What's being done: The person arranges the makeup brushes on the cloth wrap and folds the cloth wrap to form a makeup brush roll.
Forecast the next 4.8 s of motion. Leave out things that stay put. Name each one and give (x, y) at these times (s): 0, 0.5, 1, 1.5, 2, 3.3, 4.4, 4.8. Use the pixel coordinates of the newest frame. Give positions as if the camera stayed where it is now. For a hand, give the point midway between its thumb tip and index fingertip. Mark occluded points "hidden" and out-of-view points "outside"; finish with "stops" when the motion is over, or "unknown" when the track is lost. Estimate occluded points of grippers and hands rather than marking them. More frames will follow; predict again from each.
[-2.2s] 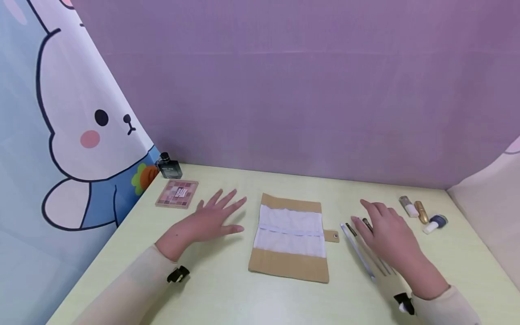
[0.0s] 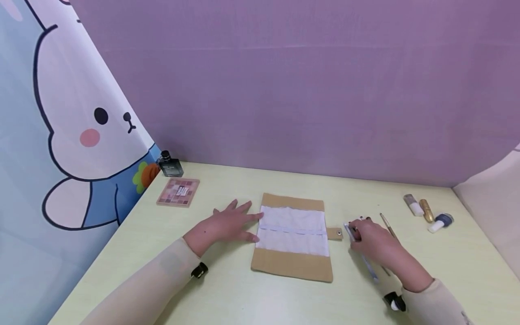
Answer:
pale blue makeup brush: (362, 252) (362, 248) (340, 231) (302, 202) (279, 198) (269, 203) (267, 216) (266, 220)
right hand: (350, 236) (350, 232) (332, 211) (303, 188) (281, 184) (271, 186) (266, 199) (266, 203)

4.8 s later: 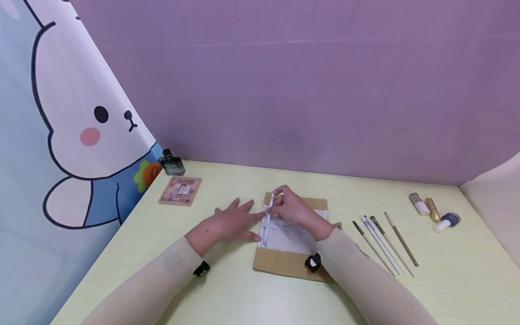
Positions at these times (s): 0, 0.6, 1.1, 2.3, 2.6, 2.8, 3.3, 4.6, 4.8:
right hand: (268, 202) (267, 209) (265, 215) (334, 201) (348, 211) (354, 216) (360, 226) (361, 232) (361, 232)

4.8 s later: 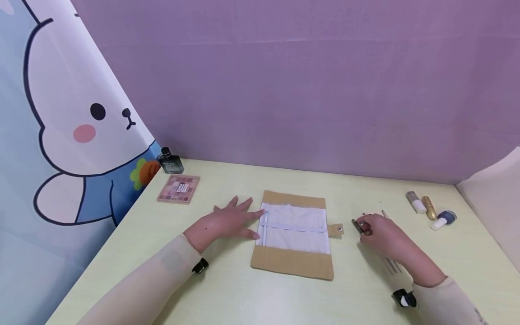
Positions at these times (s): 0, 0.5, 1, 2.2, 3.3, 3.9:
beige makeup brush with dark tip: (371, 246) (366, 241) (332, 233) (287, 203) (281, 210) (277, 220)
right hand: (359, 230) (353, 226) (327, 215) (291, 187) (282, 190) (278, 201)

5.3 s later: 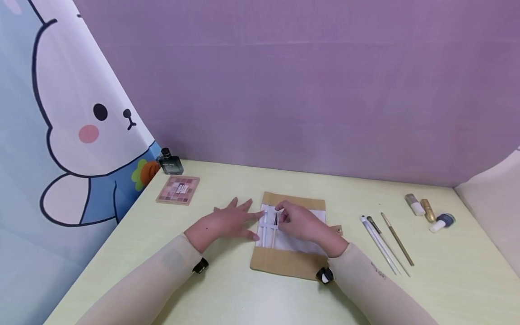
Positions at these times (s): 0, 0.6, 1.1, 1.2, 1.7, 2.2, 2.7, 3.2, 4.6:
white makeup brush with pale bristles: (379, 246) (379, 246) (379, 246) (379, 246) (379, 246) (379, 246) (377, 245) (377, 245) (351, 226)
right hand: (276, 218) (309, 199) (343, 200) (351, 204) (366, 217) (367, 226) (366, 227) (366, 227) (346, 209)

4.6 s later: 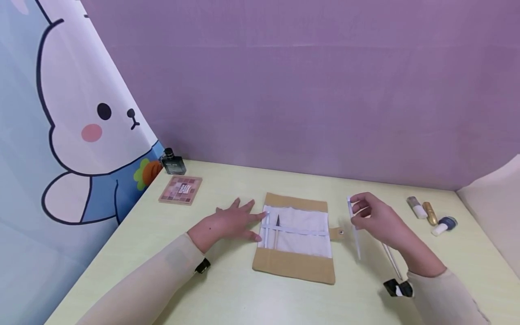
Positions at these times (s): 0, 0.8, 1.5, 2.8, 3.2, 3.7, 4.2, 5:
white makeup brush with pale bristles: (354, 228) (315, 207) (299, 202) (292, 215) (290, 220) (289, 227) (289, 230) (289, 233)
right hand: (349, 211) (320, 193) (303, 188) (294, 196) (292, 202) (288, 211) (287, 215) (289, 215)

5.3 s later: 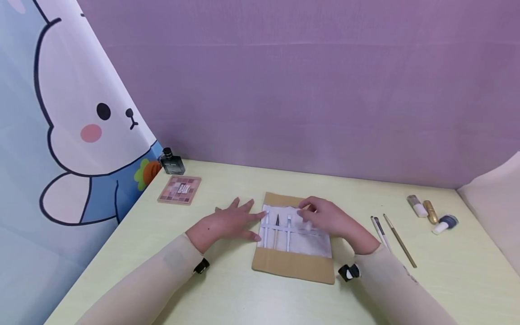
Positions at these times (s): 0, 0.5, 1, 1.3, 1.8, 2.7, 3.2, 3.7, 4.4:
thin white makeup brush with small dark tip: (385, 245) (385, 245) (385, 245) (385, 245) (386, 246) (383, 245) (384, 245) (371, 233) (340, 210)
right hand: (297, 211) (326, 201) (359, 205) (373, 209) (377, 218) (371, 226) (371, 223) (363, 212) (342, 189)

